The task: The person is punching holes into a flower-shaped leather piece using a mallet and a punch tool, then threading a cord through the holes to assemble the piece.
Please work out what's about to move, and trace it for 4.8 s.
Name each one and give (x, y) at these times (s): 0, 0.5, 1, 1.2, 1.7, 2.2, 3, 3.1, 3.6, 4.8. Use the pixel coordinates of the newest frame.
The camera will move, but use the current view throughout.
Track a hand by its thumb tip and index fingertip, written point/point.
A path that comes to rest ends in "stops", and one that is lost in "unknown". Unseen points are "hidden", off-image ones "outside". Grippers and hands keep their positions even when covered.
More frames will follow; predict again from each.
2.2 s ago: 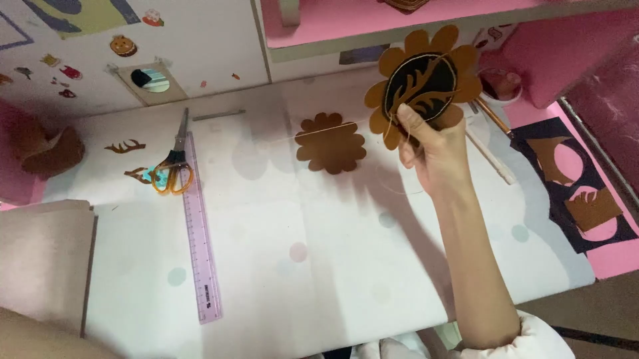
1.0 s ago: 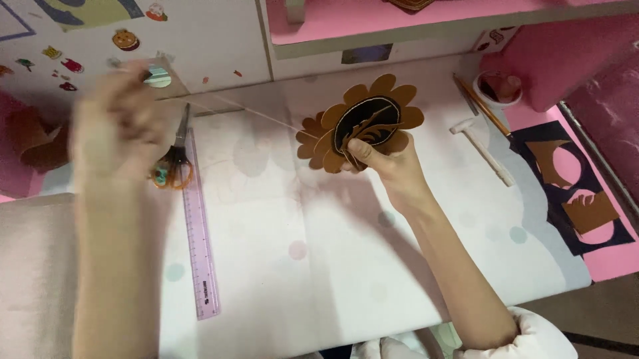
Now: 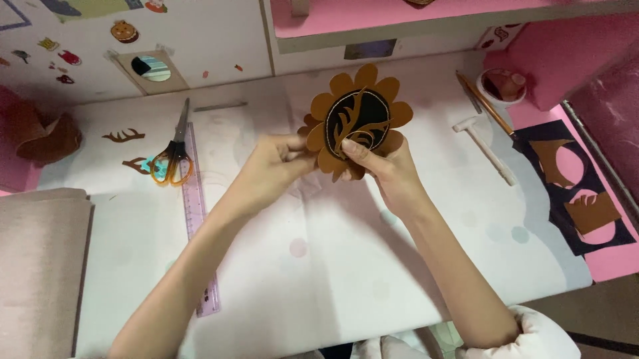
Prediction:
brown leather flower with black center and antler design: (358, 122) (369, 117) (376, 132) (376, 132) (367, 131) (367, 123) (369, 124) (362, 128) (368, 124) (355, 131)
sewing needle with beige thread: (310, 155) (274, 126) (359, 167) (358, 167) (352, 166) (330, 157) hidden hidden hidden (298, 151)
left hand: (326, 159)/(333, 142) (283, 138)/(294, 144) (350, 174)/(346, 181) (350, 175)/(350, 182) (345, 173)/(343, 183) (328, 159)/(340, 160) (327, 157)/(353, 149) (325, 159)/(347, 153) (319, 149)/(320, 117) (270, 114)/(281, 115)
right hand: (338, 138)/(341, 157) (356, 134)/(353, 145) (373, 143)/(363, 155) (373, 146)/(361, 156) (368, 148)/(353, 157) (351, 149)/(349, 144) (344, 140)/(349, 157) (340, 146)/(344, 157) (351, 139)/(353, 148) (337, 144)/(346, 160)

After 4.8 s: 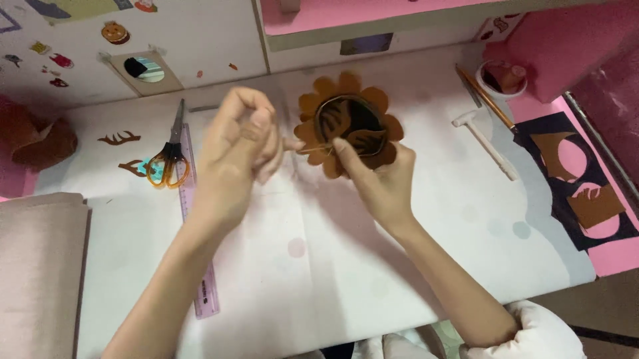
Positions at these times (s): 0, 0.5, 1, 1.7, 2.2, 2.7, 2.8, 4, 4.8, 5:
brown leather flower with black center and antler design: (349, 126) (425, 87) (428, 96) (380, 124) (373, 122) (346, 120) (345, 120) (476, 79) (335, 129) (335, 129)
sewing needle with beige thread: (290, 148) (315, 140) (345, 131) (317, 151) (260, 137) (335, 155) (335, 155) hidden (292, 136) (293, 138)
right hand: (332, 140)/(341, 155) (406, 99)/(407, 109) (401, 122)/(396, 114) (353, 160)/(361, 156) (350, 150)/(347, 156) (334, 143)/(338, 153) (332, 143)/(337, 153) (457, 91)/(468, 86) (332, 148)/(338, 135) (333, 147)/(338, 137)

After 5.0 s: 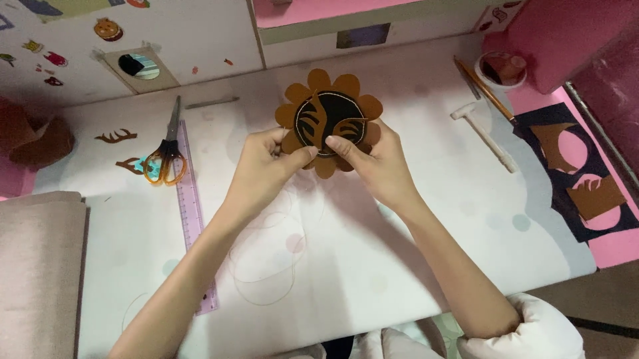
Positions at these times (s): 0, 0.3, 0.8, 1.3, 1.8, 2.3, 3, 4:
brown leather flower with black center and antler design: (329, 123) (329, 121) (328, 125) (325, 121) (324, 121) (342, 105) (346, 105) (336, 116)
sewing needle with beige thread: (286, 133) (286, 136) hidden hidden hidden (278, 123) (327, 142) (322, 144)
left hand: (323, 149)/(320, 150) (327, 149)/(326, 151) (330, 156)/(325, 155) (333, 151)/(327, 155) (334, 150)/(329, 156) (247, 104)/(240, 61) (314, 155)/(321, 151) (309, 157)/(316, 154)
right hand: (326, 141)/(332, 132) (323, 141)/(333, 131) (324, 143)/(334, 135) (322, 143)/(329, 146) (325, 151)/(331, 145) (341, 134)/(348, 135) (336, 136)/(344, 133) (329, 137)/(335, 136)

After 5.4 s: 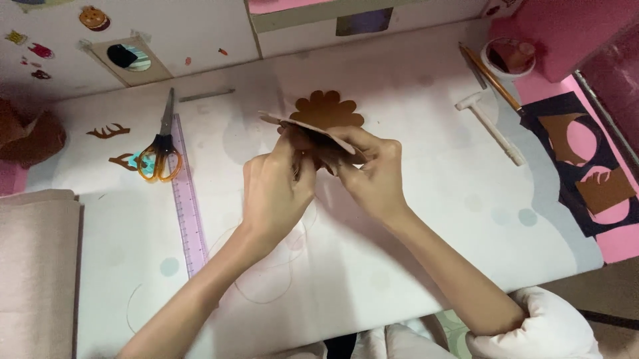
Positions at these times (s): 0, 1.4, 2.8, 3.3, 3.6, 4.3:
brown leather flower with black center and antler design: (315, 138) (328, 119) (328, 117) (332, 121) (321, 149) (388, 87)
sewing needle with beige thread: (310, 152) (306, 163) (311, 159) (314, 160) (299, 181) hidden
left hand: (303, 155)/(307, 161) (294, 130)/(309, 138) (302, 144)/(313, 134) (311, 137)/(321, 130) (263, 122)/(273, 127) unknown
right hand: (327, 155)/(315, 140) (314, 142)/(325, 149) (315, 131)/(331, 156) (318, 130)/(323, 139) (304, 153)/(315, 165) (370, 95)/(359, 110)

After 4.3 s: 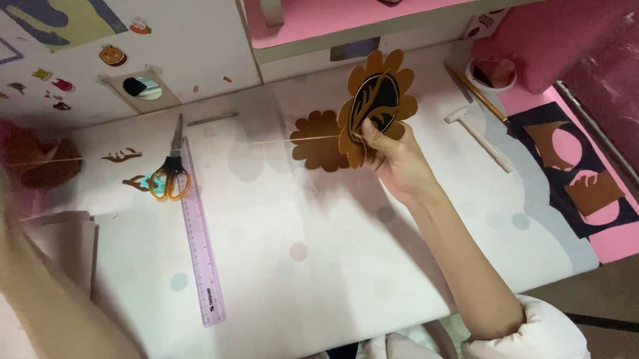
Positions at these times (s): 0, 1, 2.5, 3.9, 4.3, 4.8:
brown leather flower with black center and antler design: (375, 108) (356, 121) (350, 124) (338, 124) (346, 121) (350, 125)
sewing needle with beige thread: hidden (249, 117) (120, 123) (285, 139) (323, 150) (337, 156)
right hand: (359, 115)/(350, 129) (341, 129)/(336, 146) (341, 138)/(336, 136) (331, 130)/(330, 147) (352, 128)/(343, 136) (357, 138)/(340, 141)

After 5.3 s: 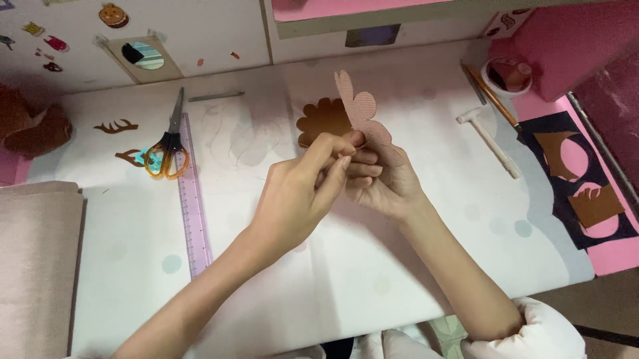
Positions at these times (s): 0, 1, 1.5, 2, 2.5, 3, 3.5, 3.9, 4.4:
brown leather flower with black center and antler design: (367, 120) (381, 116) (361, 123) (376, 130) (377, 133) (375, 134) (374, 132) (381, 116) (381, 127)
sewing needle with beige thread: (358, 150) (331, 146) (350, 151) (366, 159) (367, 161) (366, 160) (366, 159) (340, 152) hidden
left hand: (343, 162)/(353, 158) (330, 150)/(344, 152) (340, 157)/(352, 153) (345, 173)/(360, 161) (341, 177)/(362, 167) (341, 177)/(362, 167) (339, 176)/(360, 164) (331, 159)/(340, 158) (322, 157)/(342, 154)
right hand: (374, 133)/(354, 136) (359, 127)/(359, 125) (369, 134)/(354, 140) (384, 147)/(366, 152) (381, 150)/(368, 157) (383, 154)/(366, 156) (381, 151)/(365, 155) (362, 130)/(361, 136) (356, 134)/(360, 153)

